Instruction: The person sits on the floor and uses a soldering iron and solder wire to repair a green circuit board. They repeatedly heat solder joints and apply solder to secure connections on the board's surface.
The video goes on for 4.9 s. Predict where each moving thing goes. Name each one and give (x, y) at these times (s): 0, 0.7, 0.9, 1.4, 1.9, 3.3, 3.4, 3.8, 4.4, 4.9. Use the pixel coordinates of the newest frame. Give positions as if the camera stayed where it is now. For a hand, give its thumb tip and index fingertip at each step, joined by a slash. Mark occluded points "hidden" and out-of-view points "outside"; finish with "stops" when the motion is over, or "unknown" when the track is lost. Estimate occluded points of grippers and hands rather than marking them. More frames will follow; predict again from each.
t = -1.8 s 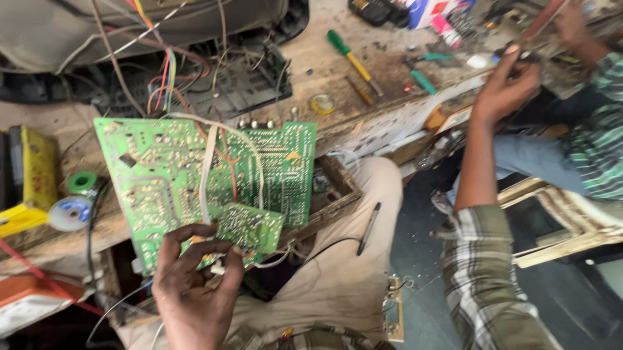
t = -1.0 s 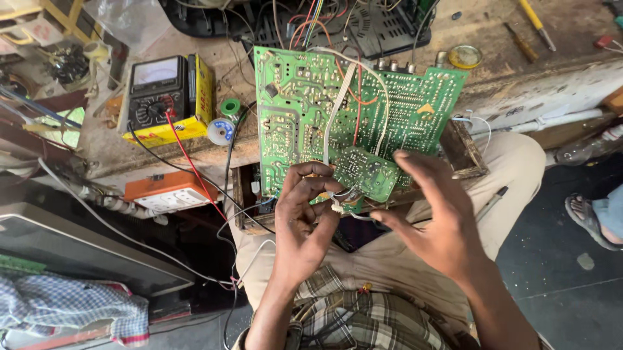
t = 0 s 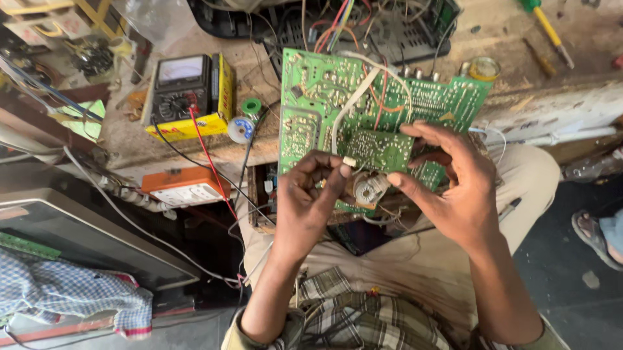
small rectangular green and tan circuit board: (364, 196) (347, 199) (372, 200) (407, 154) (420, 149) (399, 148) (400, 146) (407, 164) (365, 215) (365, 215)
white connector with ribbon cable: (349, 162) (353, 139) (354, 137) (353, 140) (358, 153) (359, 166) (358, 164) (349, 148) (372, 172) (370, 204)
left hand: (345, 170)/(346, 167) (347, 148)/(349, 148) (349, 148)/(351, 148) (354, 145)/(360, 143) (364, 159)/(367, 152) (357, 171)/(362, 166) (356, 170)/(360, 163) (351, 158)/(357, 153) (363, 182)/(361, 175) (369, 205)/(370, 193)
right hand: (392, 174)/(418, 118) (365, 209)/(361, 194) (397, 206)/(397, 183) (441, 148)/(438, 130) (453, 141)/(448, 128) (434, 139)/(433, 125) (435, 140)/(433, 123) (448, 161)/(444, 149) (402, 185)/(403, 165) (378, 213)/(379, 198)

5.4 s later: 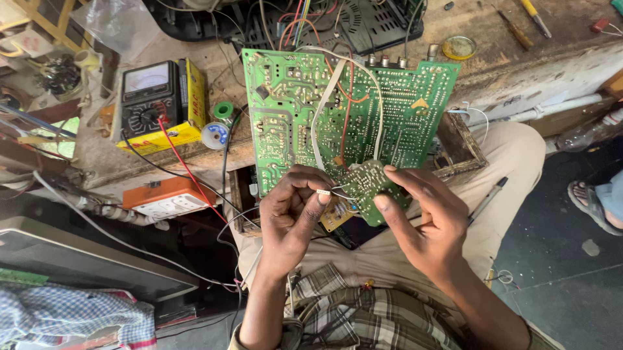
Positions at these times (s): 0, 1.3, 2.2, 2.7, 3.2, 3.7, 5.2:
small square green circuit board: (372, 190) (337, 174) (343, 171) (344, 171) (347, 170) (347, 172) (332, 165)
white connector with ribbon cable: (323, 193) (310, 190) (316, 192) (316, 190) (318, 195) (318, 193) (327, 179)
left hand: (326, 195)/(325, 192) (311, 194)/(317, 191) (318, 195)/(319, 190) (319, 196)/(318, 190) (322, 198)/(320, 193) (322, 199)/(320, 193) (327, 188)/(323, 181)
right hand: (380, 197)/(391, 165) (360, 170)/(362, 147) (365, 169)/(370, 143) (366, 169)/(370, 145) (367, 171)/(371, 146) (367, 173)/(371, 148) (320, 206)/(336, 198)

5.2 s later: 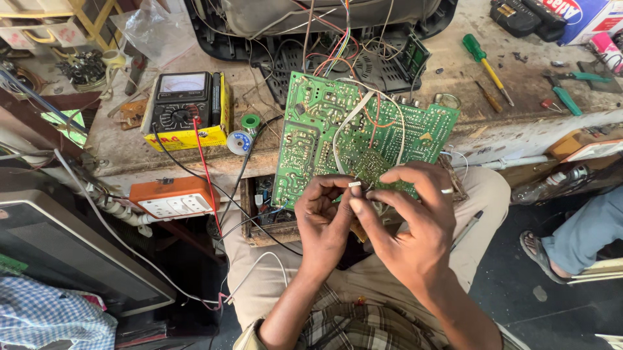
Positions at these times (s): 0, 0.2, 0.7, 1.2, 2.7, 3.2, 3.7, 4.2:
white connector with ribbon cable: (355, 184) (361, 189) (368, 186) (372, 186) (360, 191) (362, 188) (375, 181) (357, 193)
left hand: (355, 191)/(352, 185) (355, 195)/(354, 185) (357, 195)/(362, 184) (362, 198)/(363, 184) (350, 193)/(337, 193) (352, 193)/(340, 192) (350, 192)/(345, 176) (347, 199)/(349, 189)
right hand: (358, 201)/(374, 194) (356, 195)/(373, 189) (371, 197)/(374, 184) (373, 193)/(378, 183) (368, 198)/(382, 169) (367, 199)/(368, 182) (378, 185)/(379, 172) (358, 199)/(362, 187)

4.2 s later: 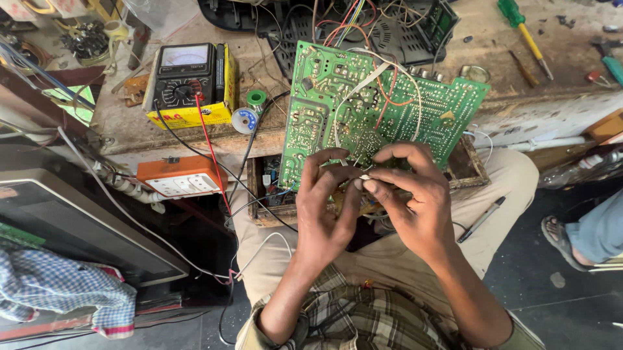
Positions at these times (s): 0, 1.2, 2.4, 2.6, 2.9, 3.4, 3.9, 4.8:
small square green circuit board: (368, 148) (368, 148) (368, 148) (368, 148) (368, 148) (382, 159) (380, 160) (377, 157)
white connector with ribbon cable: (365, 177) (384, 164) (361, 171) (358, 171) (360, 173) (352, 173) (349, 175) (345, 173)
left hand: (355, 184)/(357, 172) (356, 170)/(345, 152) (351, 175)/(353, 160) (350, 173)/(354, 165) (353, 174)/(349, 161) (343, 174)/(344, 168) (343, 175)/(342, 175) (339, 176)/(336, 176)
right hand: (366, 184)/(371, 170) (383, 168)/(388, 155) (362, 178)/(364, 164) (360, 181)/(361, 169) (362, 182)/(364, 169) (362, 183)/(365, 166) (363, 189)/(364, 173) (364, 177)/(377, 153)

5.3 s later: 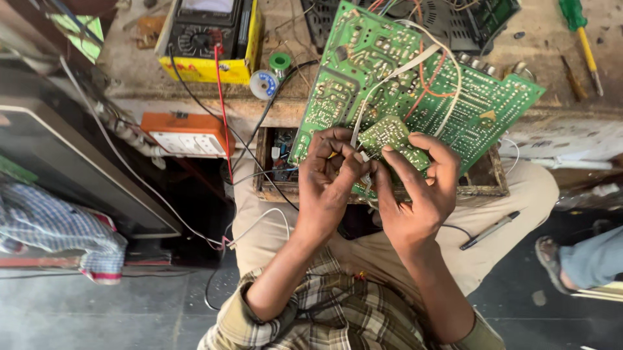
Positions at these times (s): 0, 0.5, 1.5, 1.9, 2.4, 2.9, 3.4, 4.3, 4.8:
left hand: (357, 158)/(353, 145) (358, 164)/(358, 155) (362, 161)/(358, 158) (356, 157)/(353, 150) (360, 160)/(353, 142) (356, 161)/(354, 157) (355, 161)/(357, 162) (348, 161)/(348, 163) (353, 164)/(354, 164)
right hand: (382, 167)/(389, 150) (378, 157)/(388, 156) (387, 158)/(394, 147) (388, 161)/(399, 149) (381, 166)/(388, 149) (371, 163)/(399, 162) (368, 167)/(395, 168) stops

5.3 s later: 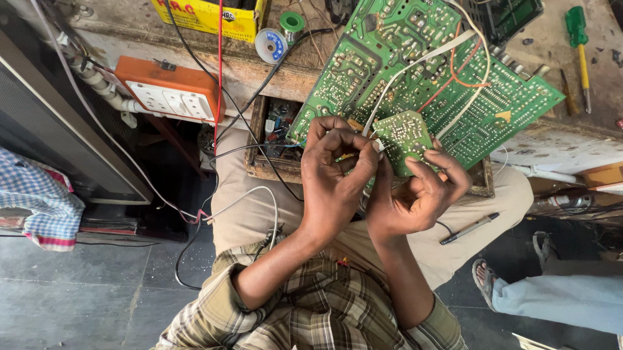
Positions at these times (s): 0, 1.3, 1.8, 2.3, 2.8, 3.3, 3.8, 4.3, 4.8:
left hand: (374, 150)/(367, 149) (370, 143)/(368, 150) (369, 147)/(364, 136) (374, 150)/(368, 140) (372, 151)/(366, 139) (375, 154)/(371, 156) (375, 153)/(368, 157) (372, 151)/(367, 157) (368, 147)/(362, 141)
right hand: (386, 154)/(412, 157) (385, 147)/(398, 149) (389, 153)/(403, 153) (389, 152)/(412, 151) (383, 155)/(404, 157) (394, 163)/(407, 166) (390, 167)/(403, 169) (405, 181)/(420, 163) (499, 230)/(504, 219)

